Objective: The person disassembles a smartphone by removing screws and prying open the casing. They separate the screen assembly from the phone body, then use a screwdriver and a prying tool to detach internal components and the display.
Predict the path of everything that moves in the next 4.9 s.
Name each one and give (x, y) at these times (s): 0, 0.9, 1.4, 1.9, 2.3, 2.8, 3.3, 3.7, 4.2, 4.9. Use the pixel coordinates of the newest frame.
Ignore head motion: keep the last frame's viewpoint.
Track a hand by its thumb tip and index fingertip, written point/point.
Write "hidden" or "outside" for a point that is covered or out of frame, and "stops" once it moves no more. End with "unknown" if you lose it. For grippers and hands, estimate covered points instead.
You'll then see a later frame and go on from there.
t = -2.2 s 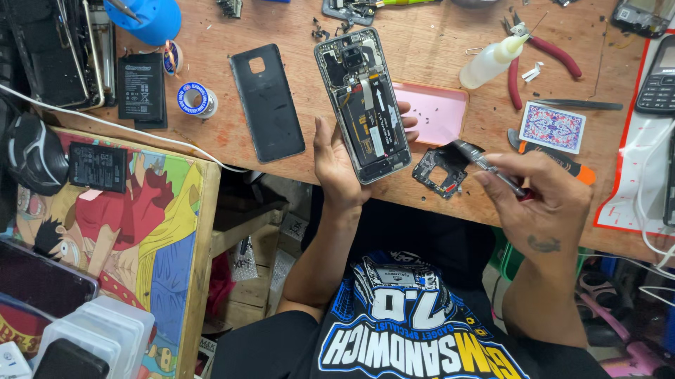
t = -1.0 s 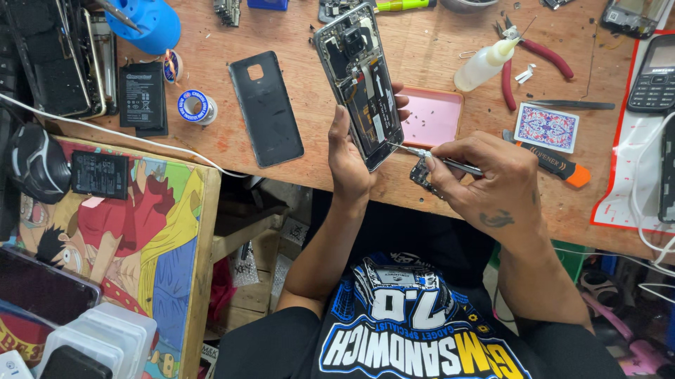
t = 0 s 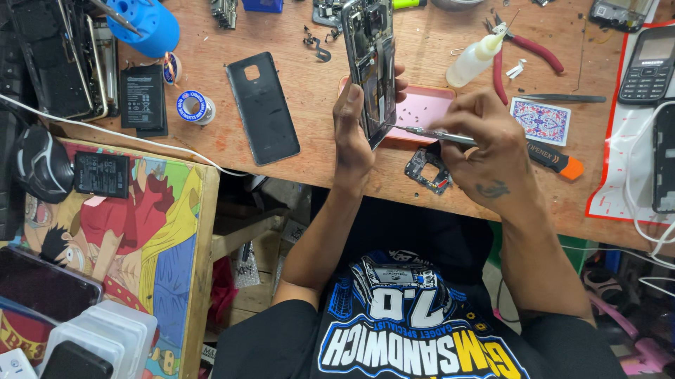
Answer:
opened smartphone with exposed internals: (371, 65) (400, 94) (396, 94) (412, 90) (428, 93) (436, 100) (435, 102) (427, 100) (426, 103) (416, 100)
precision screwdriver: (437, 135) (459, 156) (472, 150) (476, 142) (482, 143) (492, 148) (487, 149) (499, 146) (456, 139) (462, 127)
left hand: (354, 84)/(391, 64) (382, 112)/(415, 93) (374, 108)/(415, 88) (393, 104)/(430, 88) (410, 106)/(444, 94) (419, 113)/(453, 99) (439, 126)/(452, 102) (431, 124)/(445, 97) (433, 125)/(444, 98) (412, 118)/(429, 92)
right hand: (441, 137)/(436, 120) (451, 168)/(463, 131) (464, 154)/(464, 144) (466, 140)/(469, 130) (487, 148)/(478, 133) (487, 144)/(492, 127) (487, 153)/(490, 143) (492, 152)/(494, 142) (454, 145)/(457, 142) (457, 133)/(464, 135)

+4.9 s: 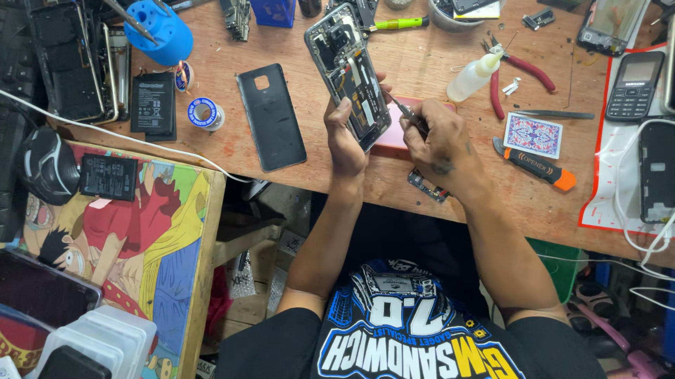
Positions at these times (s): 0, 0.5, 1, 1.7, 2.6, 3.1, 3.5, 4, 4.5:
opened smartphone with exposed internals: (348, 78) (350, 79) (352, 77) (327, 75) (335, 71) (344, 75) (346, 81) stops
precision screwdriver: (408, 114) (393, 115) (397, 116) (426, 137) (420, 134) (418, 132) (417, 136) (424, 143) (429, 140)
left hand: (344, 100)/(365, 68) (346, 102)/(370, 70) (349, 104)/(372, 72) (313, 97)/(351, 64) (326, 92)/(359, 64) (332, 92)/(365, 68) (335, 96)/(367, 73) (340, 99)/(373, 75) (340, 101)/(370, 74)
right hand: (402, 121)/(412, 124) (392, 124)/(394, 118) (399, 126)/(406, 118) (419, 139)/(425, 128) (417, 127)/(421, 133) (422, 134)/(423, 130) (420, 136)/(431, 141) (417, 150)/(424, 117) (433, 149)/(424, 137)

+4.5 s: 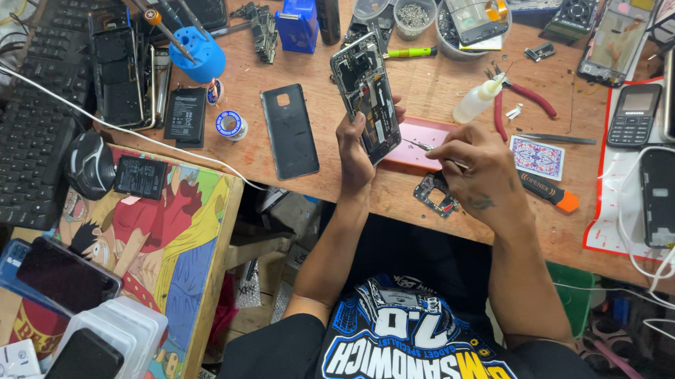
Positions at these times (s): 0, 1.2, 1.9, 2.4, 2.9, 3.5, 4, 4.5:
opened smartphone with exposed internals: (366, 98) (362, 100) (352, 98) (352, 99) (357, 94) stops
precision screwdriver: (435, 153) (405, 135) (429, 134) (431, 161) (420, 157) (423, 157) (426, 158) (439, 144)
left hand: (358, 114)/(385, 93) (349, 119)/(379, 92) (331, 116)/(370, 88) (332, 116)/(370, 89) (343, 116)/(377, 91) (341, 113)/(380, 92) (340, 112)/(379, 89) (338, 113)/(374, 87)
right hand: (439, 161)/(431, 150) (405, 146)/(415, 141) (433, 148)/(426, 122) (419, 160)/(424, 152) (420, 161)/(420, 160) (421, 161)/(430, 139) (429, 170)/(420, 145) (435, 152)/(441, 122)

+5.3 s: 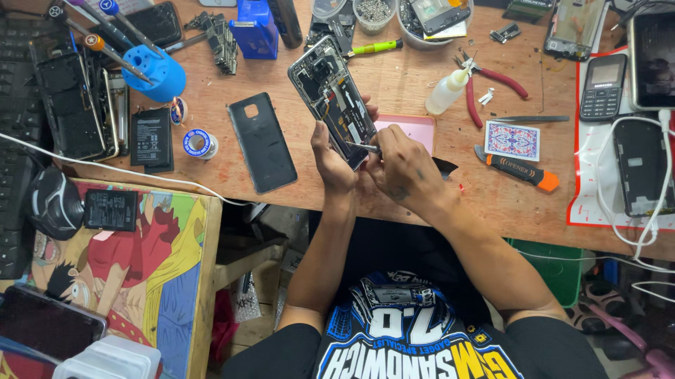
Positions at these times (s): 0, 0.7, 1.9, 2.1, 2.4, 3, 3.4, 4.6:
precision screwdriver: (367, 147) (403, 123) (390, 162) (391, 160) (394, 160) (410, 148) (375, 148) (366, 149)
right hand: (371, 156)/(379, 147) (404, 134)/(399, 120) (391, 166)/(385, 163) (391, 159)/(393, 152) (387, 165)/(389, 153) (406, 157)/(403, 140) (368, 157)/(370, 146) (367, 162)/(374, 147)

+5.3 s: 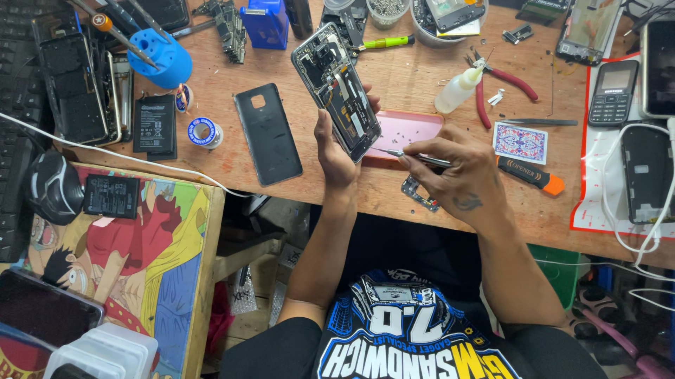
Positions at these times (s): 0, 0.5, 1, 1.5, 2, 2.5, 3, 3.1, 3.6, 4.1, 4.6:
opened smartphone with exposed internals: (337, 92) (338, 93) (340, 92) (336, 92) (346, 94) (330, 92) (332, 90) (335, 90) (337, 91) (345, 89) (349, 84)
precision screwdriver: (413, 157) (409, 156) (406, 155) (409, 129) (370, 148) (394, 131) (417, 150) (412, 162) (401, 168) (404, 168) (409, 161)
left hand: (317, 112)/(351, 83) (318, 112)/(354, 85) (321, 113)/(357, 86) (319, 113)/(352, 82) (329, 115)/(362, 87) (316, 113)/(348, 84) (311, 112)/(347, 79) (314, 112)/(351, 81) (318, 113)/(351, 80) (330, 115)/(360, 81) (335, 107)/(362, 77)
right hand: (406, 158)/(409, 147) (400, 159)/(402, 148) (403, 160)/(404, 150) (415, 145)/(407, 117) (375, 156)/(380, 145) (396, 142)/(400, 142) (416, 157)/(420, 145) (407, 164)/(408, 154) (393, 172)/(396, 164) (395, 178)/(394, 162) (404, 166)/(409, 143)

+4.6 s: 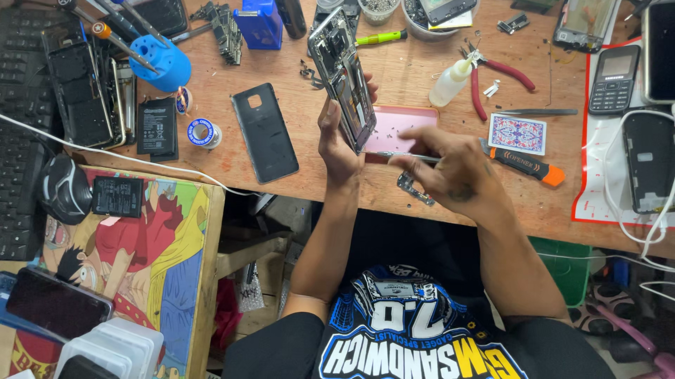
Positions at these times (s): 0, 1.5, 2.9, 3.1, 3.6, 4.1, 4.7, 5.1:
precision screwdriver: (405, 156) (408, 153) (387, 141) (396, 129) (403, 121) (395, 155) stops
left hand: (330, 104)/(356, 73) (325, 104)/(349, 73) (341, 103)/(350, 72) (335, 104)/(348, 71) (320, 105)/(346, 74) (307, 108)/(356, 75) (311, 108)/(355, 76) (329, 108)/(363, 81)
right hand: (399, 161)/(405, 138) (403, 164)/(401, 148) (375, 150)/(383, 148) (383, 140)/(389, 143) (395, 131)/(400, 123) (387, 159)/(389, 149) (386, 160)/(388, 151) (387, 158)/(391, 155)

